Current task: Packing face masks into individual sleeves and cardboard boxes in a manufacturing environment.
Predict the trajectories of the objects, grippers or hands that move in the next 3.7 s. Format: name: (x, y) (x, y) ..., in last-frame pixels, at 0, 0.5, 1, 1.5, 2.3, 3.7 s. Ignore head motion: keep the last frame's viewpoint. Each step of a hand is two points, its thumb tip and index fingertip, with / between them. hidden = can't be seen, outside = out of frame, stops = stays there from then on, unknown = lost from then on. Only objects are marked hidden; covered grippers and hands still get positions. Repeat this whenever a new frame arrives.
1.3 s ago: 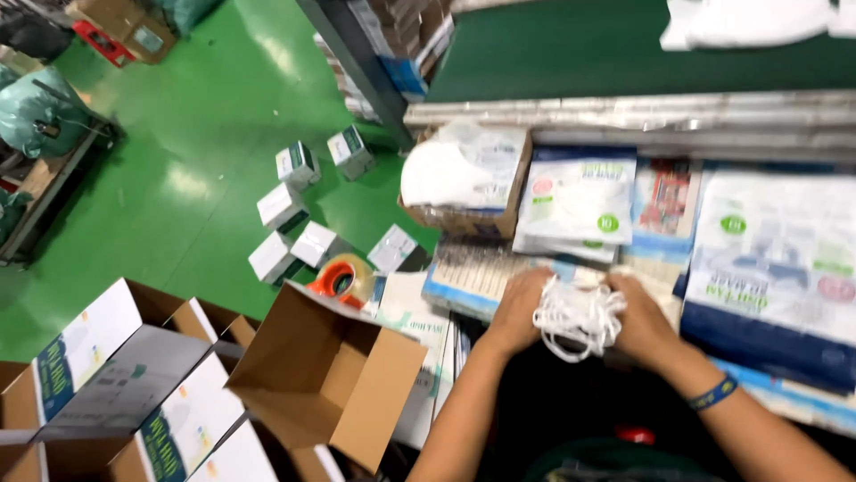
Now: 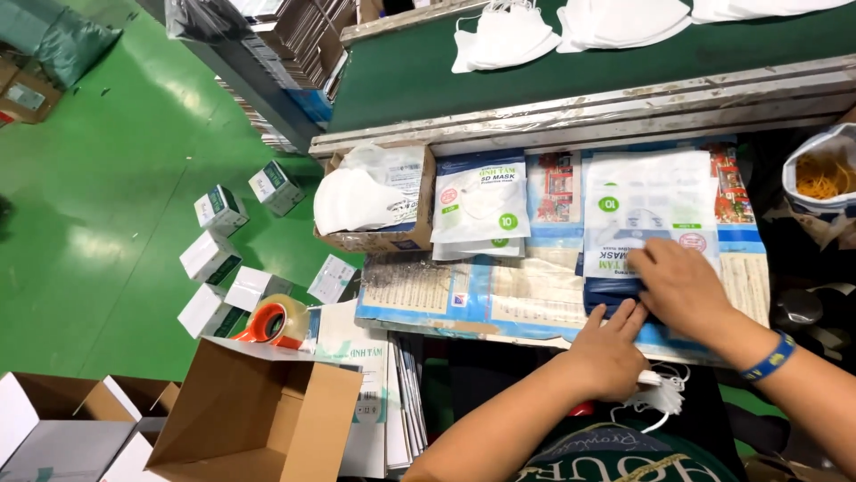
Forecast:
stack of white face masks: (655, 391) (609, 321) hidden hidden hidden hidden
white and blue plastic mask sleeve: (650, 225) (672, 290) (651, 288) (660, 379) (487, 199) (479, 210)
stack of white face masks: (506, 40) (506, 40) (506, 40) (506, 40) (506, 40) (450, 347)
left hand: (633, 390)/(641, 369) (595, 305)/(608, 283) (601, 320)/(620, 306) (594, 368)/(586, 333) (499, 176)/(474, 141) (493, 328)/(483, 296)
right hand: (647, 289)/(641, 264) (652, 285)/(637, 271) (609, 329)/(606, 301) (625, 358)/(624, 354) (496, 125)/(515, 91) (523, 337)/(527, 306)

